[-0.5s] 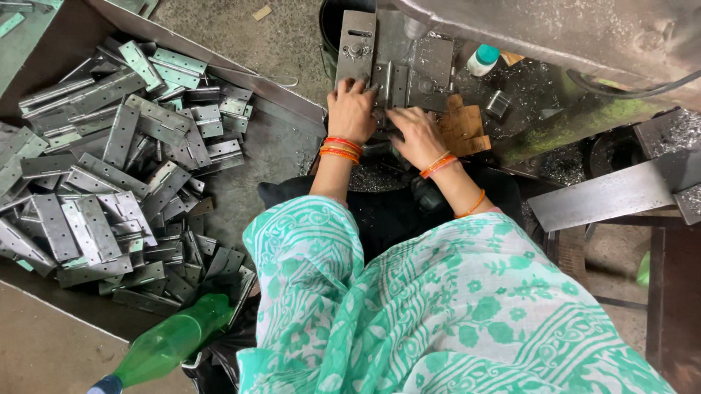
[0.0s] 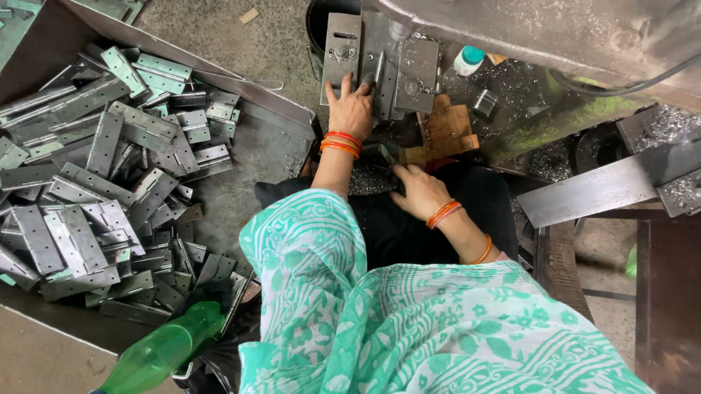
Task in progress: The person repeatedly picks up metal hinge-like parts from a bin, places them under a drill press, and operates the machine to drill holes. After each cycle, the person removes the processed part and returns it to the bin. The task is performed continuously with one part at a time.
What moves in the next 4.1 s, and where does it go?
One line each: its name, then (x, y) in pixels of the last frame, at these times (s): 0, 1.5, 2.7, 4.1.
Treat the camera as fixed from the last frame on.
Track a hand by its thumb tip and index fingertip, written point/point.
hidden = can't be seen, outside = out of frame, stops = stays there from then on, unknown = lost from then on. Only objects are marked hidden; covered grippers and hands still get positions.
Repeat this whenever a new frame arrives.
steel hinge with holes: (381, 74) (381, 54) (376, 36) (369, 37)
left hand: (365, 106)/(366, 101) (374, 90)/(372, 84) (377, 78)/(370, 75) (370, 78)/(363, 60)
right hand: (394, 196)/(396, 168) (391, 200)/(394, 176) (389, 194)/(391, 173) (382, 203)/(381, 182)

